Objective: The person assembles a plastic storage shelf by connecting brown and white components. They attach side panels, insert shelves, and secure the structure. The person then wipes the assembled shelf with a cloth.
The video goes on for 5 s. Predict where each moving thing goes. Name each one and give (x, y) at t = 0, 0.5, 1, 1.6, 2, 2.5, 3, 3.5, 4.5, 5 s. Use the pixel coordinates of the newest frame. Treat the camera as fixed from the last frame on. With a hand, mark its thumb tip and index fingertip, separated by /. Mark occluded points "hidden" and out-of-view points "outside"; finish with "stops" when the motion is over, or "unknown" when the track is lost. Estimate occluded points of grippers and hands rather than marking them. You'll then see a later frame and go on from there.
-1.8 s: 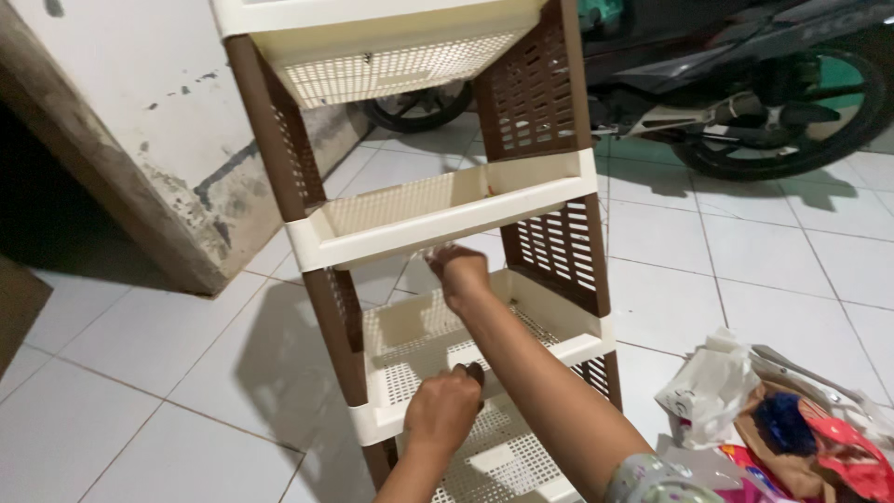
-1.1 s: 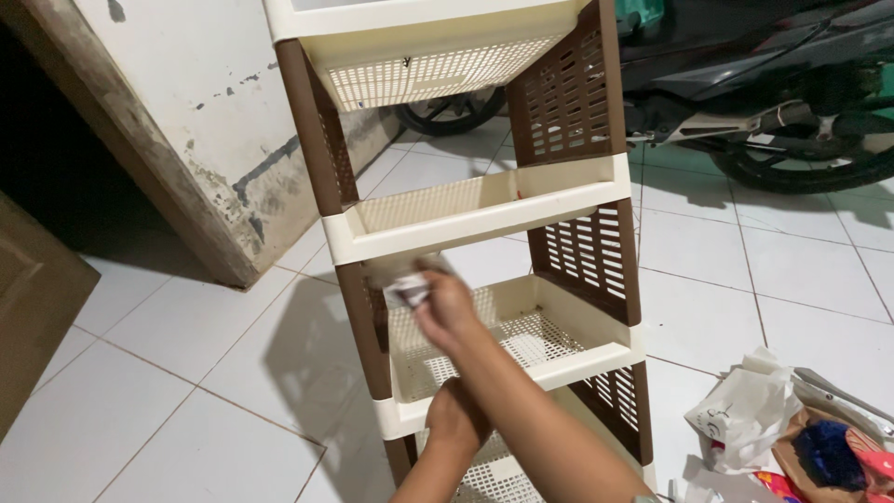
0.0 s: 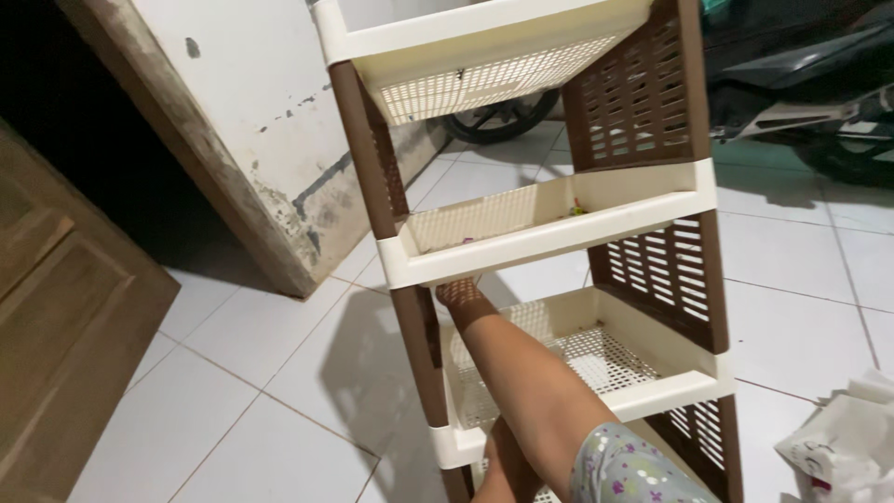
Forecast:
small white wiping cloth: (471, 282) (487, 273) (568, 257) (477, 275) (557, 276) (555, 275) hidden hidden (668, 233) (682, 227)
left hand: (540, 428)/(537, 427) (547, 422)/(545, 419) (552, 420)/(551, 417) (551, 419)/(547, 423) (559, 421)/(555, 414) (559, 419)/(558, 413) (557, 413)/(559, 413) (561, 414)/(560, 416) stops
right hand: (427, 268)/(430, 258) (483, 278)/(488, 259) (544, 270)/(543, 256) (484, 270)/(479, 266) (581, 282)/(572, 266) (561, 291)/(556, 283) (685, 342)/(689, 344) (617, 290)/(616, 287) (668, 277)/(673, 267) (688, 264)/(698, 272)

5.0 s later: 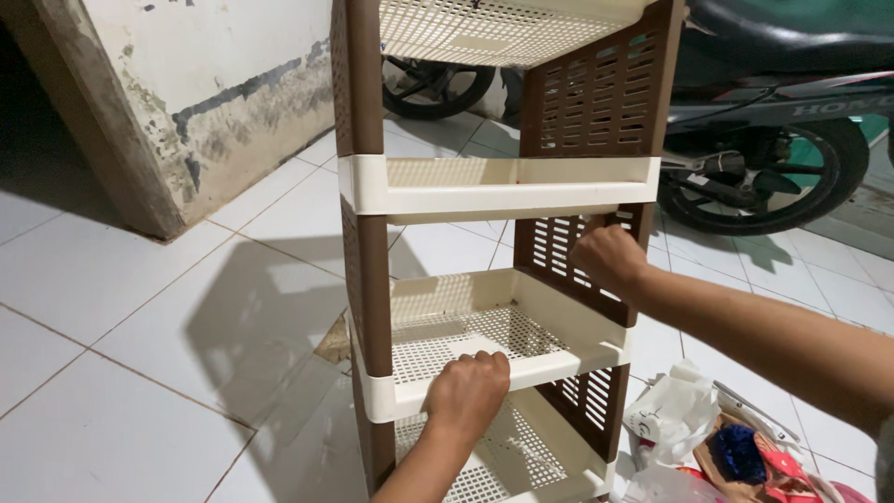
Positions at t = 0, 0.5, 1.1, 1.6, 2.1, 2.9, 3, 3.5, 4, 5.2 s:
small white wiping cloth: (594, 224) (618, 217) hidden hidden (559, 257) (585, 237) hidden hidden hidden hidden
right hand: (593, 255)/(600, 263) (609, 256)/(615, 255) (516, 207)/(520, 197) (530, 249)/(533, 237) (559, 285)/(560, 277) (586, 271)/(592, 268) (581, 298)/(590, 306) (581, 307)/(581, 313) (526, 263)/(529, 263) (406, 284)/(409, 290)

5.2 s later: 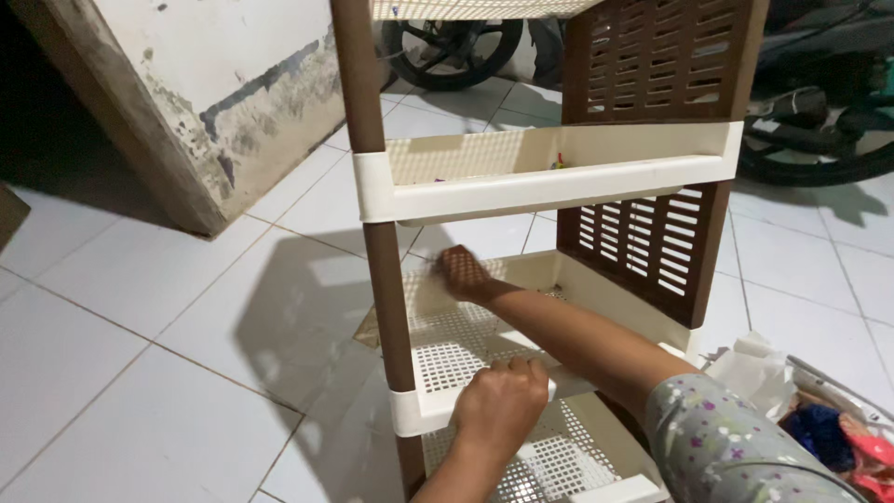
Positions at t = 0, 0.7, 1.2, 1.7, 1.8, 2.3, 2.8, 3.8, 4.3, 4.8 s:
brown and cream plastic storage shelf: (545, 198) (523, 203) (519, 198) (515, 193) (512, 189) (522, 191) (533, 202) stops
small white wiping cloth: hidden (378, 305) (375, 287) (375, 267) (369, 261) (355, 240) (380, 279) hidden hidden hidden
left hand: (516, 382)/(516, 383) (507, 388)/(508, 388) (506, 390)/(502, 395) (523, 400)/(508, 394) (519, 400)/(505, 392) (506, 395)/(503, 403) (507, 387)/(507, 384) stops
right hand: (437, 268)/(441, 274) (404, 314)/(379, 319) (374, 288)/(378, 279) (377, 280)/(367, 260) (374, 275)/(366, 255) (356, 241)/(358, 241) (386, 266)/(405, 252) (412, 303)/(421, 313) (498, 284)/(505, 288) (530, 257)/(538, 262)

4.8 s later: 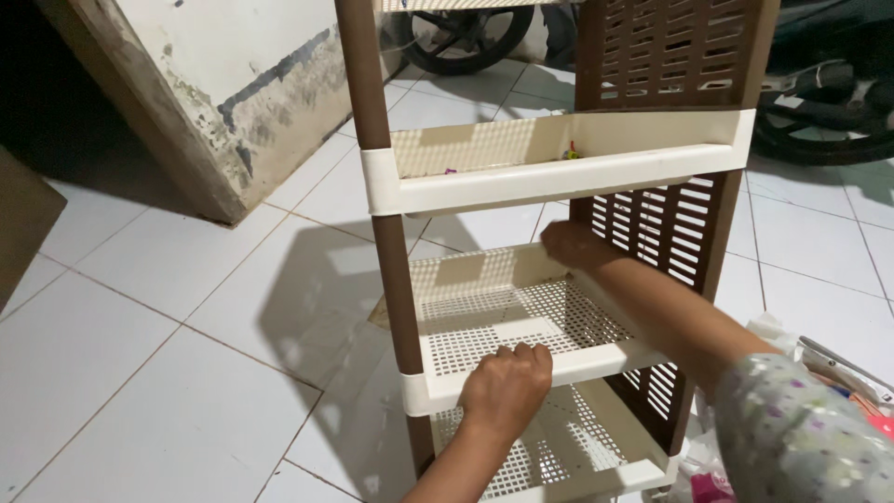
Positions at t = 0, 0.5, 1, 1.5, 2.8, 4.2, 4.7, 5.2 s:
brown and cream plastic storage shelf: (552, 190) (563, 192) (561, 194) (567, 192) (572, 189) (552, 190) (553, 191) (564, 191)
right hand: (547, 244)/(555, 249) (557, 266)/(565, 272) (546, 275)/(554, 283) (536, 271)/(541, 269) (429, 286)/(436, 289) (564, 268)/(568, 272) (530, 288)/(529, 286) (602, 307)/(597, 299)

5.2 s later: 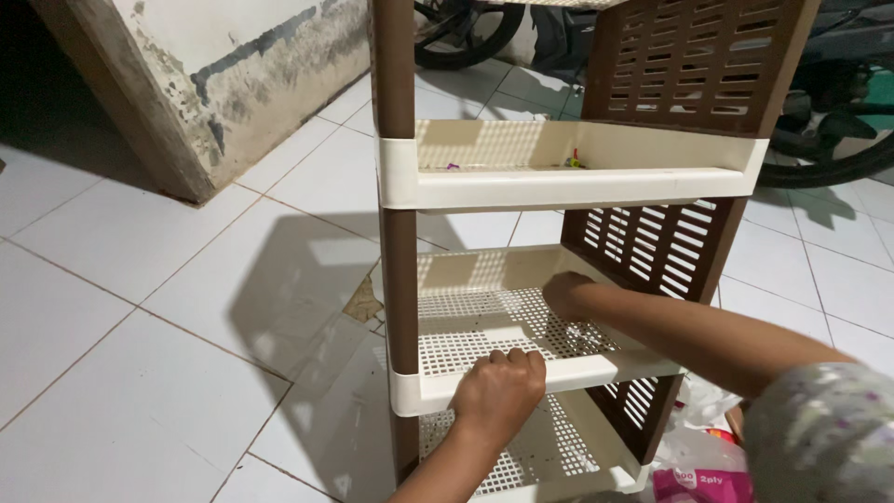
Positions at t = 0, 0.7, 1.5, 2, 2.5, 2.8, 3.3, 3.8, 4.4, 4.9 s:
small white wiping cloth: hidden (615, 330) (541, 282) (498, 254) (499, 238) (499, 229) (513, 235) (501, 260) (486, 289) hidden
right hand: (582, 312)/(576, 304) (598, 324)/(595, 321) (553, 272)/(555, 275) (509, 266)/(509, 263) (486, 291)/(491, 283) (498, 231)/(498, 214) (513, 236)/(510, 234) (546, 269)/(547, 262) (493, 285)/(493, 283) (501, 278)/(503, 268)

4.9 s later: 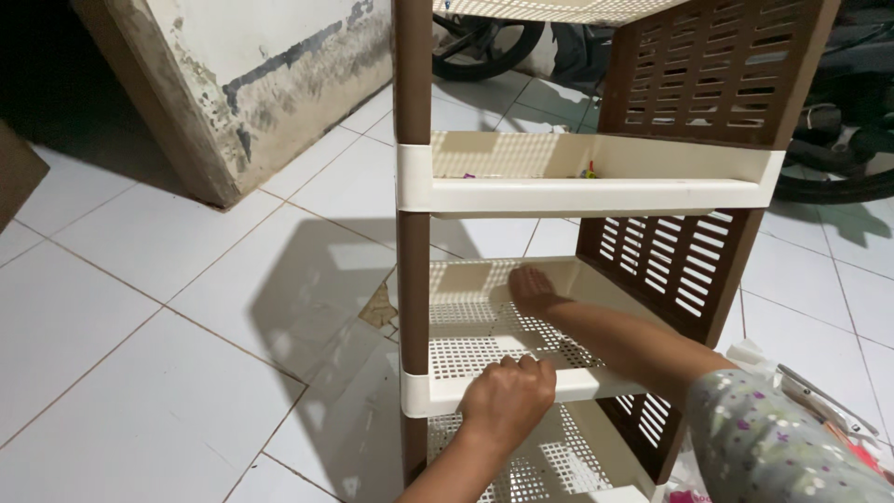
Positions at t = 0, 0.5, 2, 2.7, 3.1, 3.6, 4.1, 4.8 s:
brown and cream plastic storage shelf: (580, 205) (587, 204) (576, 205) (557, 211) (566, 213) (559, 212) (559, 204) (551, 221)
left hand: (525, 380)/(524, 382) (528, 381)/(523, 383) (525, 376)/(525, 379) (514, 383)/(518, 382) (509, 378)/(516, 379) (507, 371)/(516, 371) (505, 322)/(506, 321) (507, 330)/(508, 330)
right hand: (514, 285)/(516, 275) (428, 279)/(439, 273) (530, 306)/(529, 299) (689, 265)/(680, 256) (612, 230)/(641, 187) (617, 230)/(625, 184) (615, 228)/(638, 193) (610, 247)/(630, 215)

